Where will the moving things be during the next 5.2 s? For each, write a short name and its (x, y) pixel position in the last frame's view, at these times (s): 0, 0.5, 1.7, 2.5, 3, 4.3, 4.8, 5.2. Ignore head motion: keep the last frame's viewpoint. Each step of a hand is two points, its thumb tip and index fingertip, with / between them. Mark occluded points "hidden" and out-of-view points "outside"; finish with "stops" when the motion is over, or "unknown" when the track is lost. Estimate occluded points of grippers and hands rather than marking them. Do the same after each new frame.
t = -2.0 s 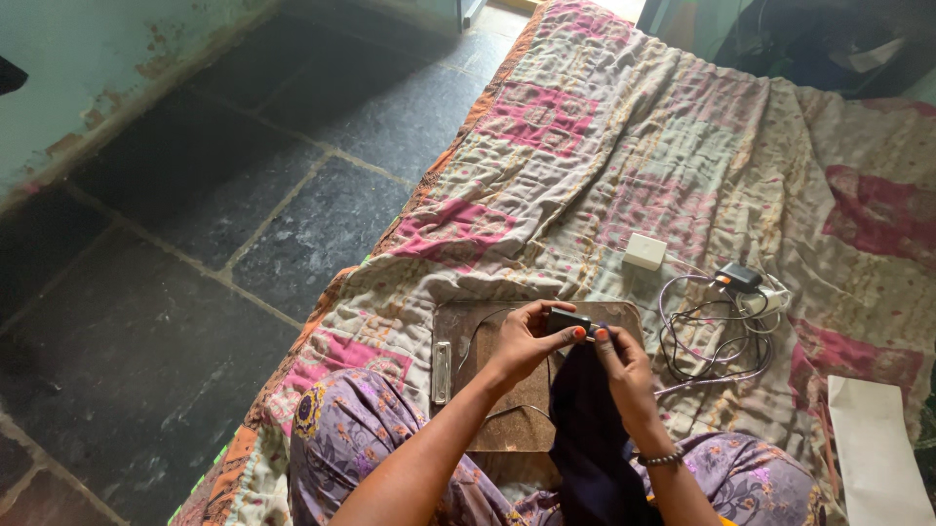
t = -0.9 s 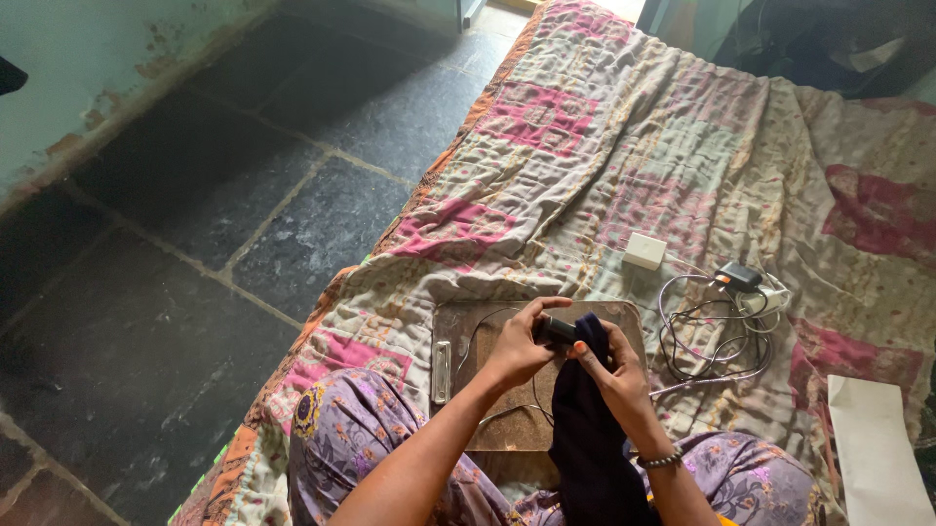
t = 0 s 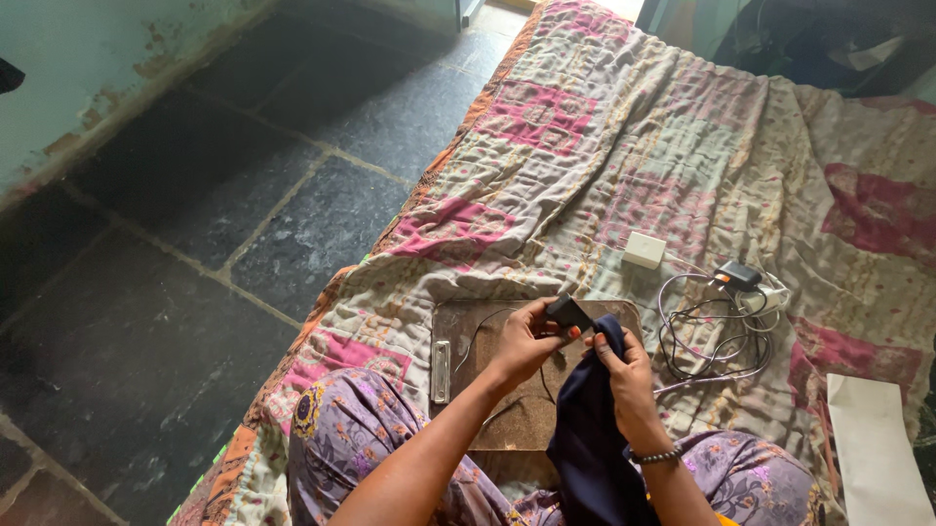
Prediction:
black charger with thin cable: (569, 314) (574, 322) (567, 317) (575, 324) (580, 336) (588, 342) (580, 327) (539, 308)
left hand: (573, 335)/(572, 303) (582, 341)/(576, 318) (577, 330)/(565, 309) (584, 341)/(570, 323) (590, 350)/(575, 335) (595, 362)/(587, 329) (585, 341)/(570, 321) (557, 311)/(533, 315)
right hand: (598, 337)/(594, 331) (602, 337)/(587, 342) (596, 340)/(582, 348) (611, 338)/(595, 353) (612, 328)/(602, 335) (610, 341)/(590, 338) (621, 334)/(611, 330) (650, 335)/(640, 331)

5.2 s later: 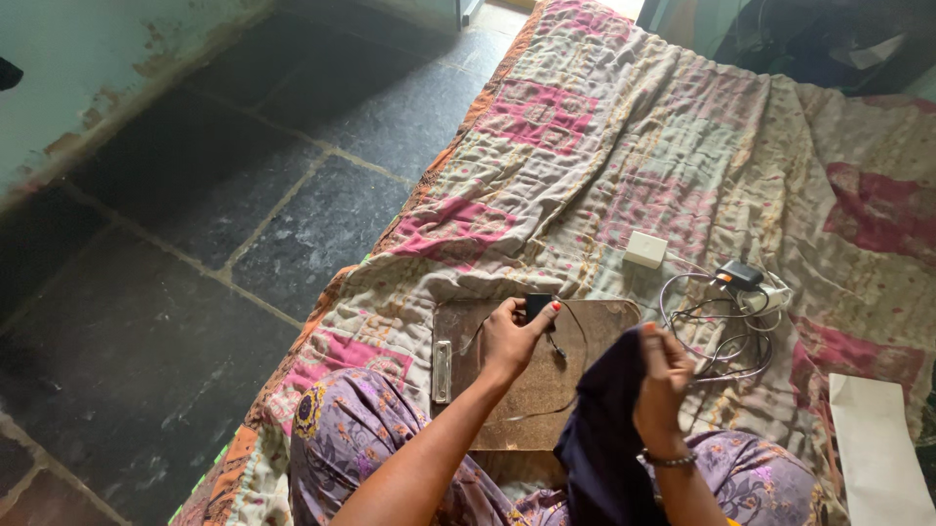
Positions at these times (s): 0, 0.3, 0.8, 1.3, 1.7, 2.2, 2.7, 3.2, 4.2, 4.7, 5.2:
black charger with thin cable: (538, 307) (554, 319) (568, 316) (581, 324) (574, 322) stops
dark navy cloth: (603, 427) (577, 431) (583, 434) stops
left hand: (556, 309)/(533, 314) (574, 323)/(549, 317) (583, 327)/(565, 314) (594, 347)/(572, 328) (585, 340)/(566, 321) stops
right hand: (650, 334)/(640, 330) (577, 348)/(561, 352) (594, 339)/(573, 342) (610, 339)/(589, 336) (603, 338)/(586, 338) (588, 347)/(577, 345) (586, 347)/(571, 337) (595, 345)/(579, 355) (585, 345)/(581, 336) (596, 346)/(580, 341) (607, 338)/(592, 347)

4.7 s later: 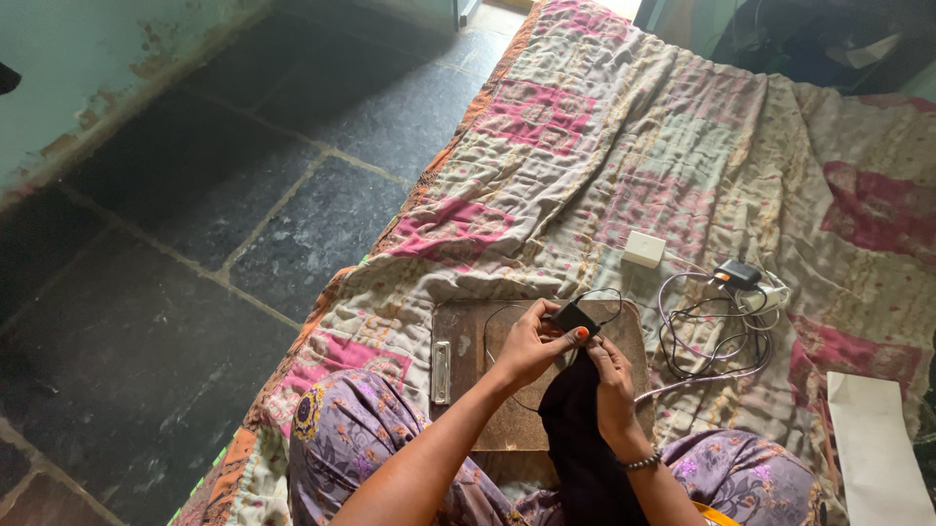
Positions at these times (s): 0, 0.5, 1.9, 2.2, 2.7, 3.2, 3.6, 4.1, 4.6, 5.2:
black charger with thin cable: (573, 320) (570, 318) (572, 323) (575, 329) (563, 316) (571, 321) (576, 325) (550, 306) (578, 335) (542, 306)
left hand: (582, 335)/(567, 320) (582, 333)/(564, 315) (579, 337)/(565, 325) (582, 346)/(568, 328) (573, 329)/(559, 314) (580, 336)/(567, 318) (584, 342)/(569, 322) (564, 313)/(547, 302) (585, 353)/(578, 336) (556, 304)/(555, 312)
right hand: (596, 345)/(579, 340) (607, 337)/(592, 346) (596, 342)/(580, 335) (602, 346)/(588, 344) (602, 335)/(591, 340) (591, 344)/(581, 341) (600, 341)/(584, 333) (598, 337)/(585, 358) (608, 329)/(597, 325) (583, 347)/(591, 339)

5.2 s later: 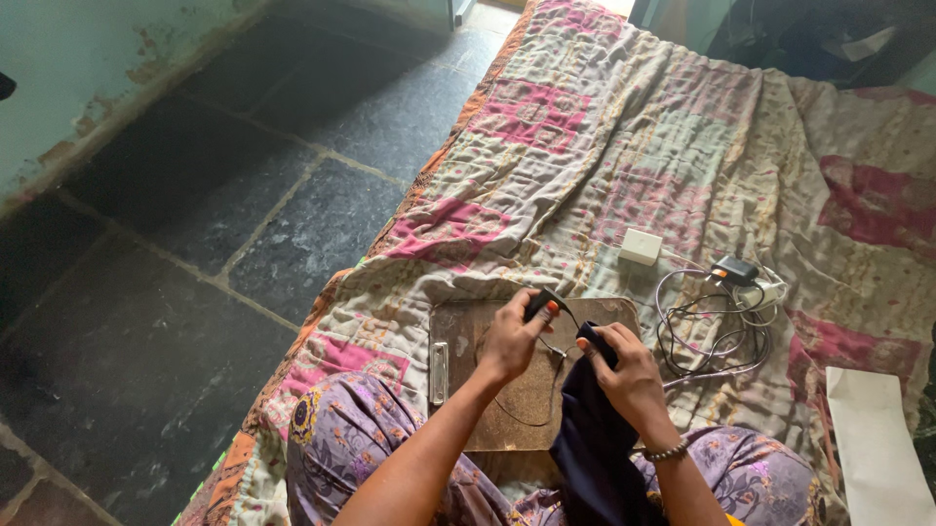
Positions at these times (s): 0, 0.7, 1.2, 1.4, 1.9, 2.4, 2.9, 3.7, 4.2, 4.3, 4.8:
black charger with thin cable: (540, 304) (465, 262) (432, 259) (500, 286) (497, 315) (484, 314) (485, 309) (504, 328) (513, 352) (518, 362) (521, 367)
left hand: (554, 302)/(553, 310) (471, 256)/(474, 254) (436, 252)/(404, 241) (500, 307)/(523, 273) (513, 319)/(497, 293) (576, 338)/(581, 340) (546, 307)/(559, 307) (559, 316)/(573, 317) (505, 286)/(515, 277) (509, 289)/(519, 279) (497, 271)/(515, 280)
right hand: (581, 345)/(590, 336) (575, 352)/(583, 348) (605, 330)/(601, 341) (620, 322)/(611, 332) (611, 327)/(603, 336) (587, 338)/(578, 344) (566, 353)/(563, 366) (574, 348)/(563, 354) (581, 357)/(572, 369) (591, 348)/(580, 361) (571, 360)/(564, 376)

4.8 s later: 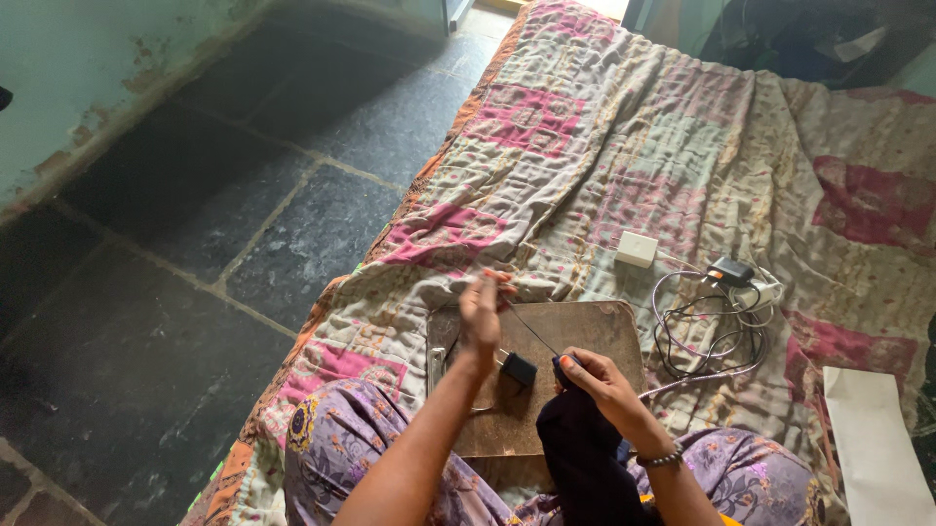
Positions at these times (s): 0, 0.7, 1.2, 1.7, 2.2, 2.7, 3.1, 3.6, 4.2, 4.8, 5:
dark navy cloth: (579, 441) (580, 439) (578, 433) (583, 422) (580, 437) (580, 435) (584, 427) (577, 437) (579, 428) stops
left hand: (492, 274)/(510, 283) (494, 288)/(507, 284) (549, 320)/(562, 320) (544, 307)/(554, 305) (572, 336)/(580, 326) (567, 333)/(575, 327) (556, 319)/(562, 310) (570, 334)/(576, 333) (563, 320)/(561, 321) (548, 312)/(543, 314) (558, 320)/(555, 320)
right hand: (567, 362)/(561, 377) (567, 357)/(563, 374) (564, 352)/(556, 351) (586, 338)/(576, 338) (573, 349)/(562, 341) (571, 351)/(571, 356) (592, 337)/(582, 337) (569, 356)/(563, 363) (575, 348)/(568, 345) (590, 334)/(582, 339) (580, 342)/(575, 343)

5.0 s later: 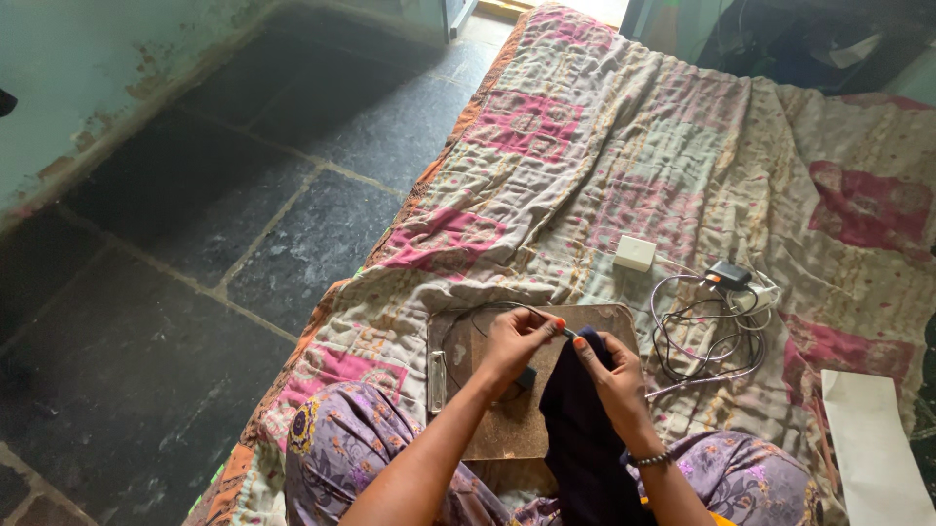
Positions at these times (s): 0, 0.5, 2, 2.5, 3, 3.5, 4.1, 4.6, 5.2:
left hand: (558, 322)/(556, 322) (536, 302)/(538, 306) (562, 320)/(557, 327) (566, 325)/(565, 330) (554, 316)/(553, 322) (562, 324)/(560, 332) (559, 318)/(558, 326) (571, 333)/(565, 337) (555, 316)/(551, 322)

